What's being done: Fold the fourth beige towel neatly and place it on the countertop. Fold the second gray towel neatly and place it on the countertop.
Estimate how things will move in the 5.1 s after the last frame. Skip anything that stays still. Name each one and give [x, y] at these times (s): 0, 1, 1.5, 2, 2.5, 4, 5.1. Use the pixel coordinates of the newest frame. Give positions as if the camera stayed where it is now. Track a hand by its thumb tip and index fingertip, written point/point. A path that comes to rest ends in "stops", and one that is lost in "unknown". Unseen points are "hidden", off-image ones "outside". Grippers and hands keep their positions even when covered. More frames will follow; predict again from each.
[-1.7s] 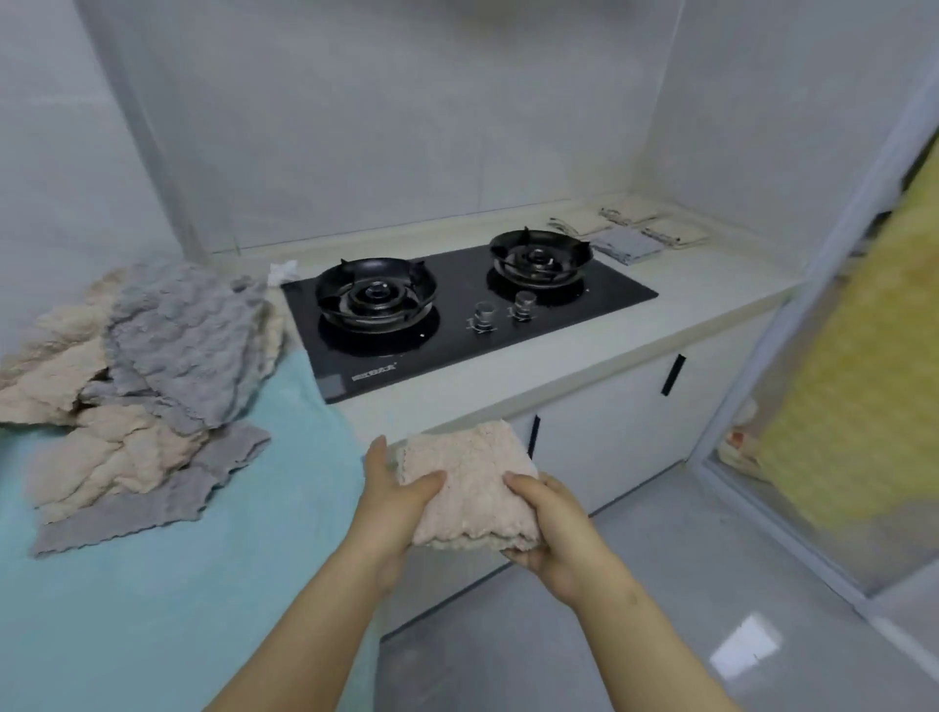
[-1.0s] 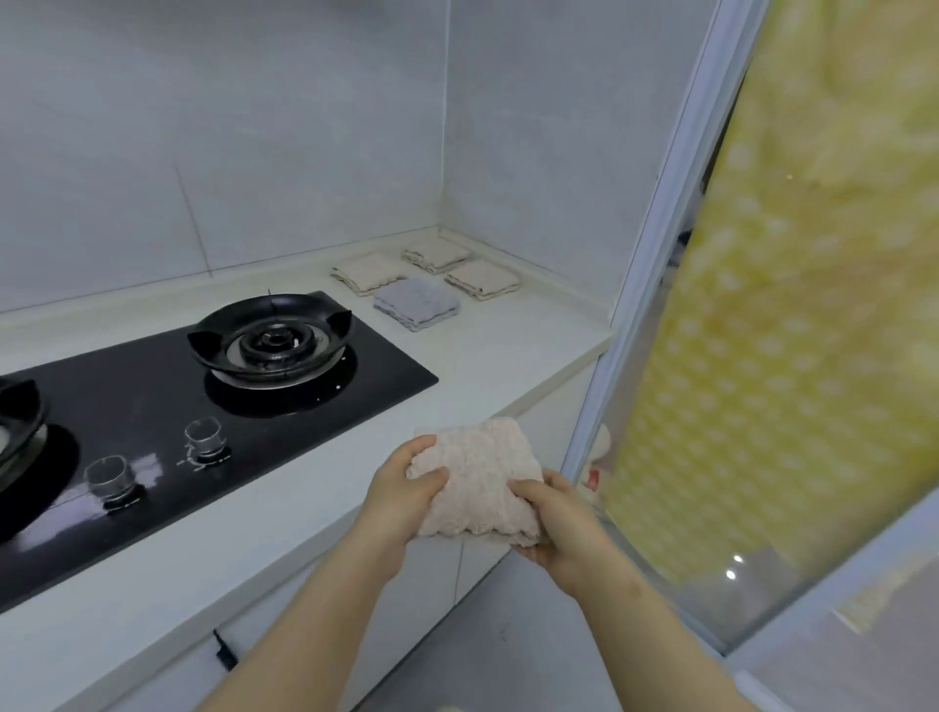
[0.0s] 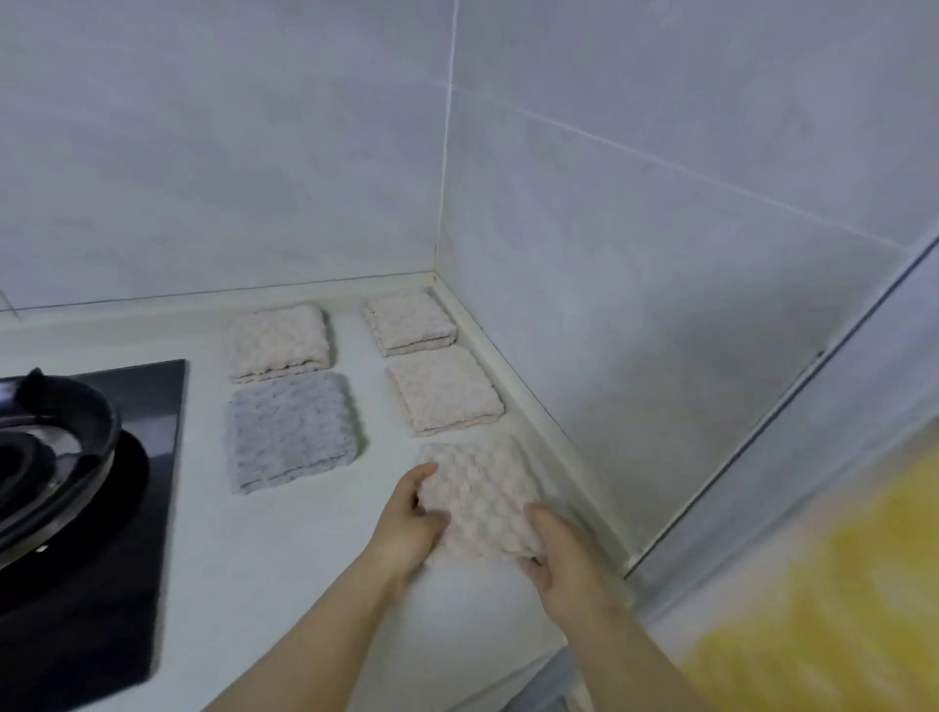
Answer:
folded beige towel: [481, 496] [533, 495] hidden hidden hidden hidden hidden
left hand: [440, 521]/[441, 471] [438, 530]/[430, 510] unknown
right hand: [518, 511]/[513, 509] [482, 551]/[493, 557] outside unknown

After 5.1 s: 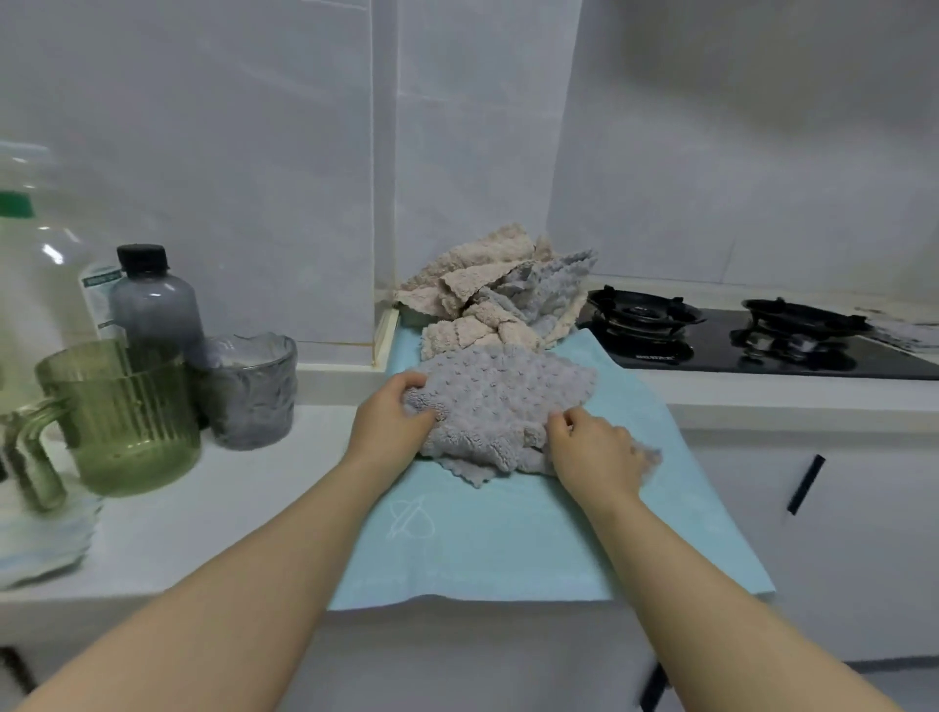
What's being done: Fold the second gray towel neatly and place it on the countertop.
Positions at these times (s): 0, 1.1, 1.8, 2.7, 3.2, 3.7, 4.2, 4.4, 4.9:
gray textured towel: [499, 408] [538, 501] [515, 476] [505, 459] [510, 449] [507, 465] [512, 460] stops
left hand: [432, 410]/[428, 379] [434, 435]/[417, 433] [402, 387]/[423, 356] [396, 522]/[400, 520] [436, 478]/[430, 462] [359, 535]/[359, 529] [370, 499]/[395, 482] [376, 539]/[399, 517] [375, 530]/[402, 505]
right hand: [560, 414]/[556, 428] [601, 452]/[624, 460] [611, 393]/[602, 373] [557, 484]/[554, 489] [554, 490]/[549, 484] [547, 497]/[555, 513] [514, 554]/[504, 516] [585, 537]/[551, 514] [686, 533]/[652, 511]

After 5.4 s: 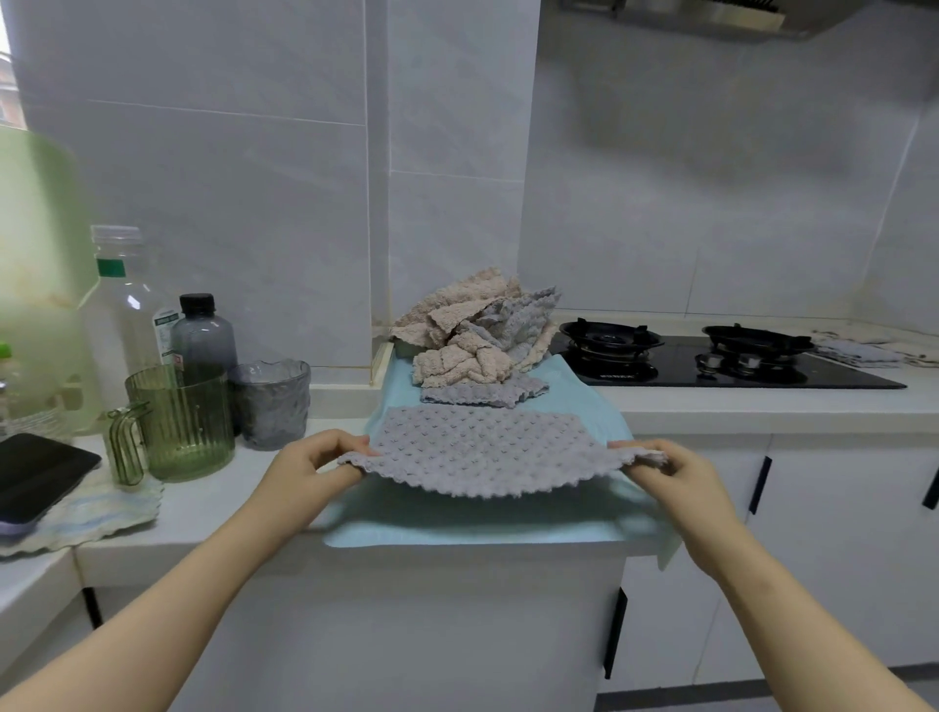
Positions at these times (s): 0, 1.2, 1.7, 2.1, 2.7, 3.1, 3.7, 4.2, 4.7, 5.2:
gray textured towel: [487, 452] [497, 474] [482, 442] [473, 451] [482, 438] [493, 433] [487, 432] [450, 422] [441, 430] [437, 436]
left hand: [380, 472]/[381, 467] [413, 428]/[405, 425] [400, 392]/[401, 394] [392, 394]/[402, 395] [408, 409]/[422, 390] [464, 405]/[461, 382] [472, 431]/[472, 414] [436, 389]/[441, 391] [409, 422]/[400, 418] [436, 421]/[428, 396]
right hand: [618, 461]/[609, 452] [594, 446]/[606, 451] [573, 392]/[560, 390] [558, 403]/[558, 401] [576, 412]/[583, 384] [575, 421]/[595, 408] [577, 399]/[580, 378] [479, 347]/[475, 345] [474, 409]/[477, 406] [442, 419]/[440, 397]

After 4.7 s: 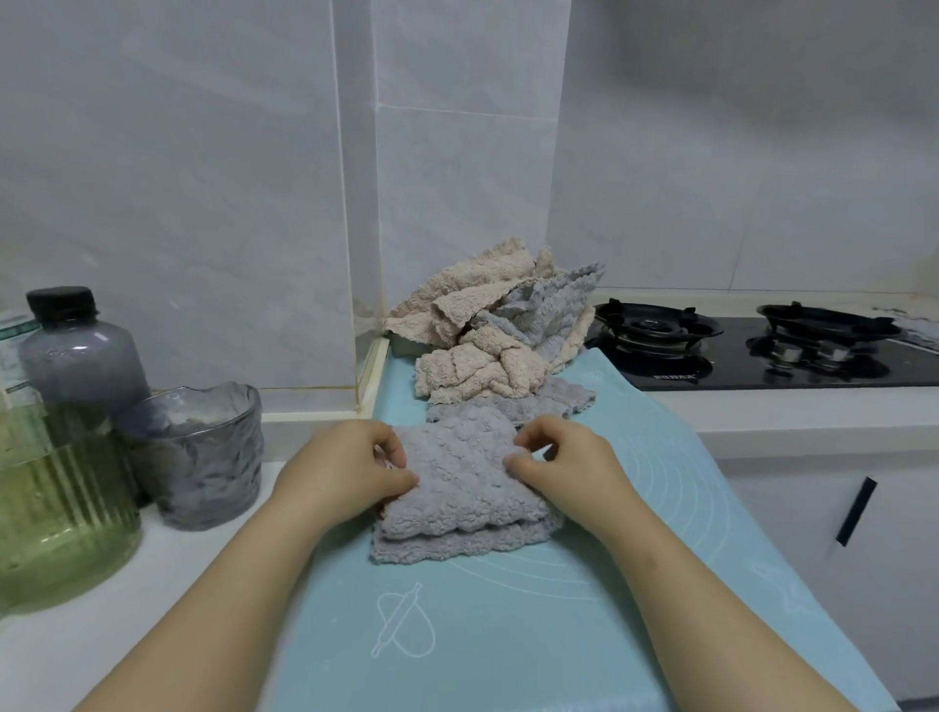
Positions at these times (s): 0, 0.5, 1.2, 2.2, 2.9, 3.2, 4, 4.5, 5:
gray textured towel: [462, 484] [455, 490] [460, 488] [467, 440] [464, 475] [466, 476] [806, 484] outside outside
left hand: [413, 472]/[401, 468] [453, 469]/[438, 425] [424, 463]/[404, 424] [440, 440]/[375, 361] [426, 467]/[435, 439] [447, 487]/[439, 429] [772, 450]/[747, 412] outside outside
right hand: [509, 451]/[513, 445] [462, 469]/[458, 429] [511, 445]/[514, 450] [498, 436]/[505, 401] [510, 449]/[499, 406] [501, 449]/[502, 408] [850, 484]/[824, 449] outside outside

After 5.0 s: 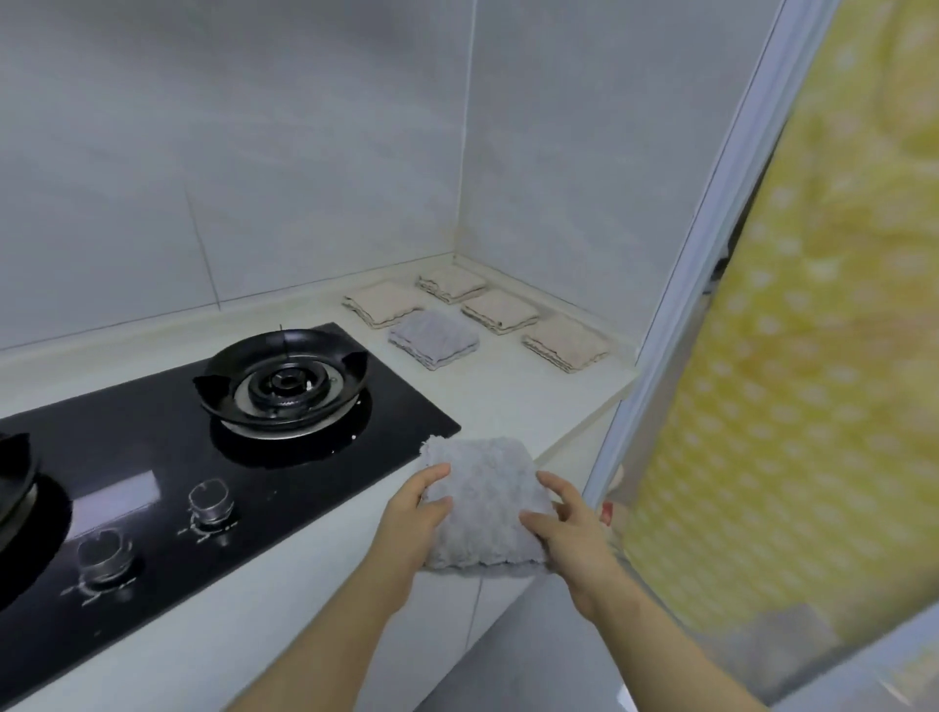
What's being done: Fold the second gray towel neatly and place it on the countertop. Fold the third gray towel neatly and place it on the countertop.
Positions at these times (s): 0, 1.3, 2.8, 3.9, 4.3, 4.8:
gray textured towel: [481, 504] [499, 377] hidden hidden hidden hidden
left hand: [444, 498]/[453, 466] [490, 392]/[472, 371] unknown
right hand: [522, 512]/[530, 474] [522, 389]/[518, 371] unknown

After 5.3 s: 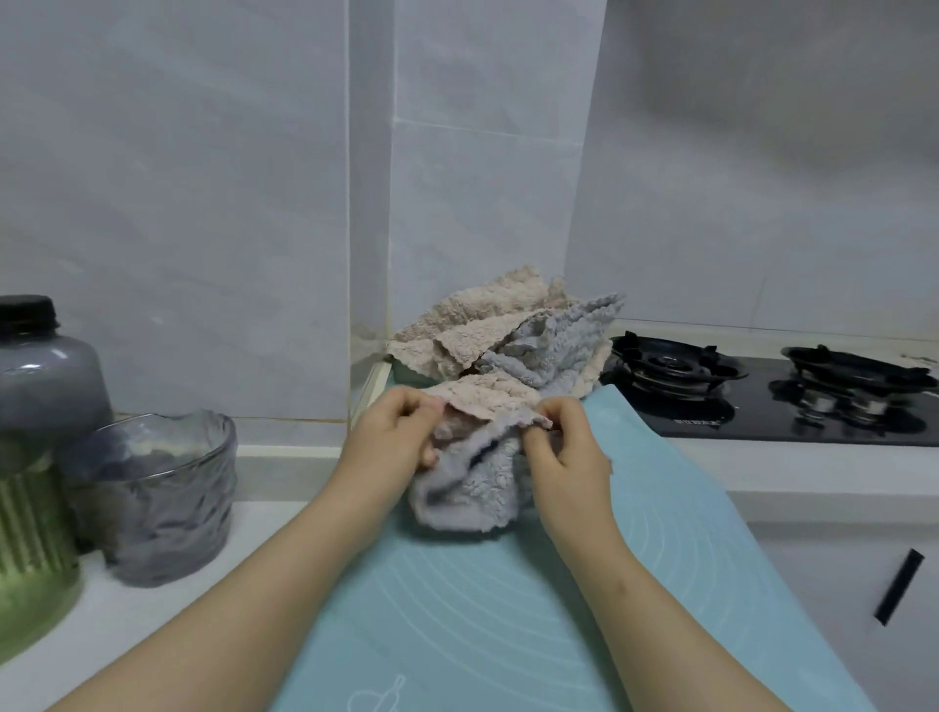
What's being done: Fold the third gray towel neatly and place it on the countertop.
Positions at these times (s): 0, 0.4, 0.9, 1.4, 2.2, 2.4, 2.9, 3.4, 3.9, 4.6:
gray textured towel: [481, 477] [523, 494] [508, 482] [492, 495] [468, 552] [467, 559] [473, 567] [489, 540] [494, 540] [494, 553]
crumpled beige towel: [477, 402] [483, 418] [438, 368] [410, 383] stops
left hand: [433, 399]/[437, 409] [475, 468]/[472, 385] [452, 397]/[402, 347] [457, 451]/[470, 420] [430, 467]/[414, 476] [445, 486]/[382, 497] [420, 462]/[423, 461] [397, 393]/[411, 394] [425, 404]/[425, 358] [459, 519]/[460, 477]
right hand: [530, 424]/[526, 425] [577, 416]/[578, 423] [529, 446]/[527, 439] [521, 414]/[530, 394] [543, 464]/[536, 457] [555, 444]/[566, 454] [544, 464]/[555, 459] [629, 406]/[613, 399] [619, 401]/[608, 378] [589, 439]/[569, 435]

